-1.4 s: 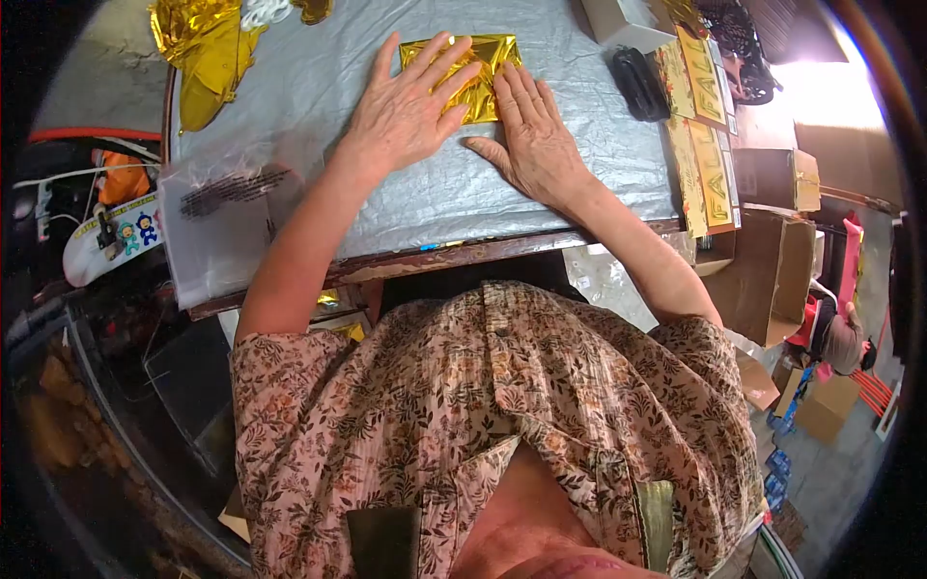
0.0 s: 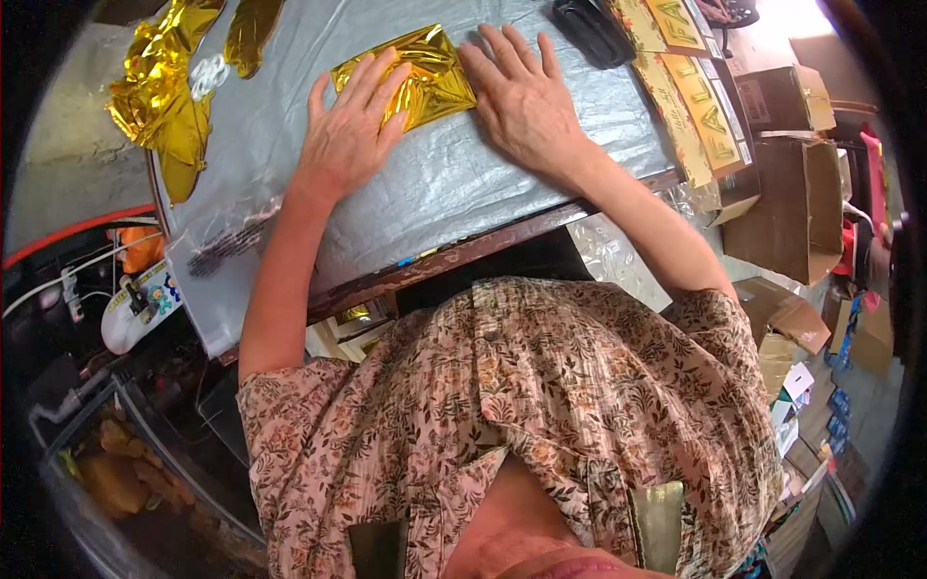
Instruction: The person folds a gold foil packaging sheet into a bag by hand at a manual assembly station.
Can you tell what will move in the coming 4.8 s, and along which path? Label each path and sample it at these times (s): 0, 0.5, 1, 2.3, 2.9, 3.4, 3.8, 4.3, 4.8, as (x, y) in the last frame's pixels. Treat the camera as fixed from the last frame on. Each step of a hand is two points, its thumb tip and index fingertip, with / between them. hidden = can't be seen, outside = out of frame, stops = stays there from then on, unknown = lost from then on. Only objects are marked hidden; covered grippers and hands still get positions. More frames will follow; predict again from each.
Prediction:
right hand: (479, 92)/(464, 45) (478, 78)/(464, 39) (482, 80)/(454, 57) (497, 81)/(448, 69) (490, 77)/(447, 68) (511, 68)/(449, 57) (503, 61)/(445, 52) (468, 73)/(431, 33) (492, 84)/(439, 52)

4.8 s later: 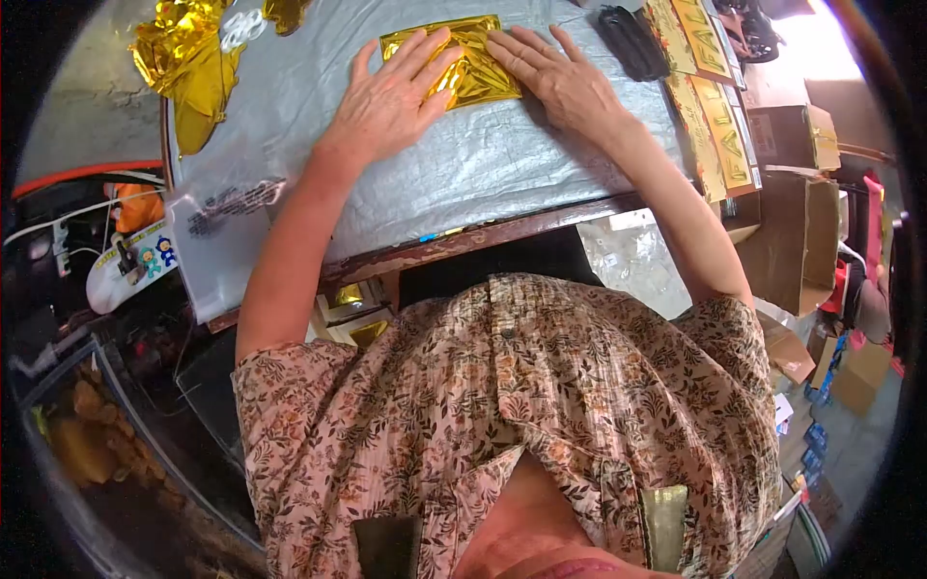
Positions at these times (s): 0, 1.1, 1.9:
folded gold foil sheet: (452, 65) (440, 69) (428, 71)
left hand: (446, 92)/(455, 48) (427, 99)/(428, 49) (296, 74)/(338, 51)
right hand: (533, 78)/(489, 38) (497, 97)/(464, 67) (470, 82)/(461, 85)

